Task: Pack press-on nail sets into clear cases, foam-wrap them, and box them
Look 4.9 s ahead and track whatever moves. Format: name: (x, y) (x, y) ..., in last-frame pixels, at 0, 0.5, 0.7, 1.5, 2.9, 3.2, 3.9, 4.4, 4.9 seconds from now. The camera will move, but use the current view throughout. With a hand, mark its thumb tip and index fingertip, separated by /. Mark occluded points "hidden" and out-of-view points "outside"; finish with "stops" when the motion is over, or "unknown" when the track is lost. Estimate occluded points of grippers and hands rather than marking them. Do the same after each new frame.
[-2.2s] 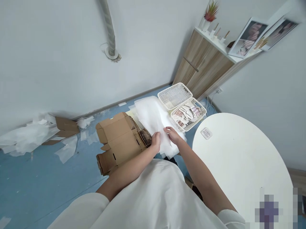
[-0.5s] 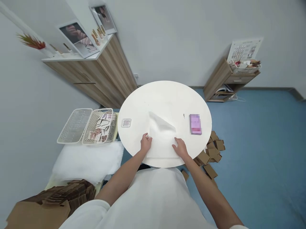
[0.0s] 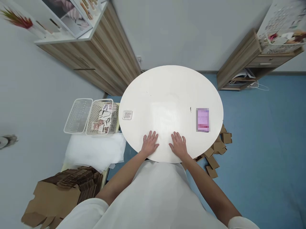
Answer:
white foam sheet: (164, 128) (160, 127) (146, 124) (153, 127) (164, 132) (163, 133) (159, 144) (160, 136) (160, 130)
clear case of press-on nails: (128, 115) (128, 115) (128, 115) (131, 117) (163, 140) (162, 141) (159, 150) (161, 143) (160, 141)
left hand: (158, 144)/(160, 136) (153, 139)/(155, 130) (141, 132)/(139, 124) (128, 125)/(130, 118) (159, 150)/(163, 142) (159, 148)/(163, 143) (155, 153)/(158, 149) (156, 141)/(158, 142) (155, 136)/(155, 138)
right hand: (171, 143)/(171, 135) (167, 138)/(170, 130) (157, 134)/(158, 126) (133, 128)/(135, 119) (165, 148)/(163, 140) (165, 147)/(164, 142) (166, 155)/(163, 150) (168, 143)/(166, 141) (168, 136)/(166, 137)

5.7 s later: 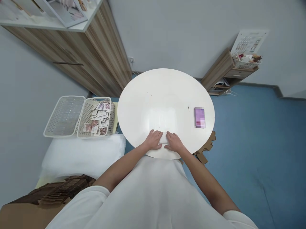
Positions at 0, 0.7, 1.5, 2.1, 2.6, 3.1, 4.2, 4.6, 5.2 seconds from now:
white foam sheet: (163, 130) (161, 138) (161, 135) (161, 136) (162, 140) (161, 137) (164, 131) (163, 131) (159, 135)
left hand: (161, 144)/(164, 136) (159, 146)/(159, 145) (150, 138)/(148, 140) (149, 139)/(149, 131) (158, 148)/(160, 139) (157, 140)/(158, 137) (160, 139)/(165, 132) (158, 138)/(163, 133) (157, 143)/(157, 134)
right hand: (166, 146)/(165, 137) (165, 146)/(165, 144) (172, 137)/(172, 137) (172, 138)/(175, 132) (165, 148)/(163, 141) (165, 141)/(165, 138) (170, 131)/(173, 127) (169, 134)/(172, 130) (165, 140)/(164, 139)

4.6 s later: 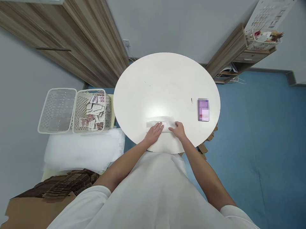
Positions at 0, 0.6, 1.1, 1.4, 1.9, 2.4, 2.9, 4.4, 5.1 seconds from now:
white foam sheet: (164, 125) (160, 129) (156, 132) (159, 132) (159, 132) (159, 132) (158, 140) (162, 133) (154, 129)
left hand: (159, 132)/(164, 126) (157, 137)/(158, 128) (151, 134)/(149, 132) (153, 134)/(152, 135) (155, 136)/(155, 131) (158, 140)/(159, 132) (155, 144)/(160, 139) (158, 135)/(155, 132) (150, 133)/(149, 130)
right hand: (170, 128)/(174, 124) (165, 134)/(164, 133) (164, 137)/(161, 134) (162, 138)/(160, 135) (161, 136)/(161, 132) (160, 144)/(157, 139) (161, 146)/(160, 141) (166, 136)/(167, 134) (160, 135)/(160, 129)

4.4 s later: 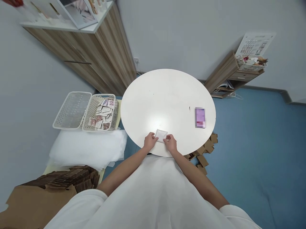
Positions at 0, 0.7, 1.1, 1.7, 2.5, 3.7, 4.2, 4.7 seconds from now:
white foam sheet: (161, 136) (155, 132) (134, 118) (127, 109) stops
brown cardboard mailer box: (38, 205) (38, 205) (38, 205) (38, 205) (38, 205) outside outside outside
left hand: (157, 138)/(155, 135) (151, 135)/(150, 133) (132, 124)/(131, 120) (127, 117)/(124, 111) (127, 151)/(127, 147) (71, 220)/(63, 216) outside/(62, 223) outside/(60, 217)
right hand: (165, 139)/(166, 137) (159, 138)/(159, 132) (137, 125)/(139, 118) (129, 117)/(133, 108) (140, 142)/(140, 136) (57, 202)/(54, 192) (66, 223)/(65, 217) (34, 208)/(38, 185)

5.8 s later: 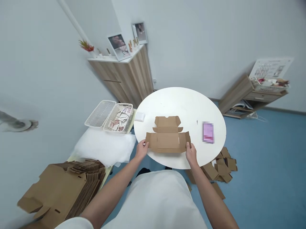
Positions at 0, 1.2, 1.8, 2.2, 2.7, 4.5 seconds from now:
brown cardboard mailer box: (168, 135) (169, 132) (164, 137) stops
left hand: (148, 143)/(149, 141) (161, 145)/(163, 131) (156, 152)/(160, 137) (148, 146)/(146, 137) (152, 143)/(150, 139) (155, 154)/(155, 136)
right hand: (187, 144)/(184, 143) (181, 132)/(180, 134) (167, 157)/(169, 140) (166, 156)/(169, 139) (161, 157)/(166, 138) unknown

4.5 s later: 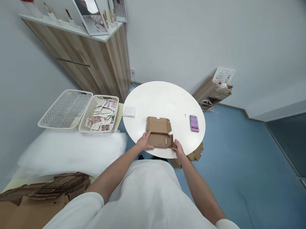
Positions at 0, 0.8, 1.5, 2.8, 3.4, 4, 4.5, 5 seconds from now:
white foam sheet: (129, 112) (129, 112) (129, 112) (133, 116) (172, 125) (175, 133) stops
brown cardboard mailer box: (159, 133) (169, 131) (175, 124) (176, 124) (176, 124) (176, 124) (176, 124) (177, 128)
left hand: (154, 149)/(151, 131) (165, 148)/(160, 130) (172, 141)/(163, 130) (130, 119)/(129, 116) (168, 128)/(166, 124) (172, 139)/(172, 134) (167, 118)/(164, 120) (165, 116)/(169, 120)

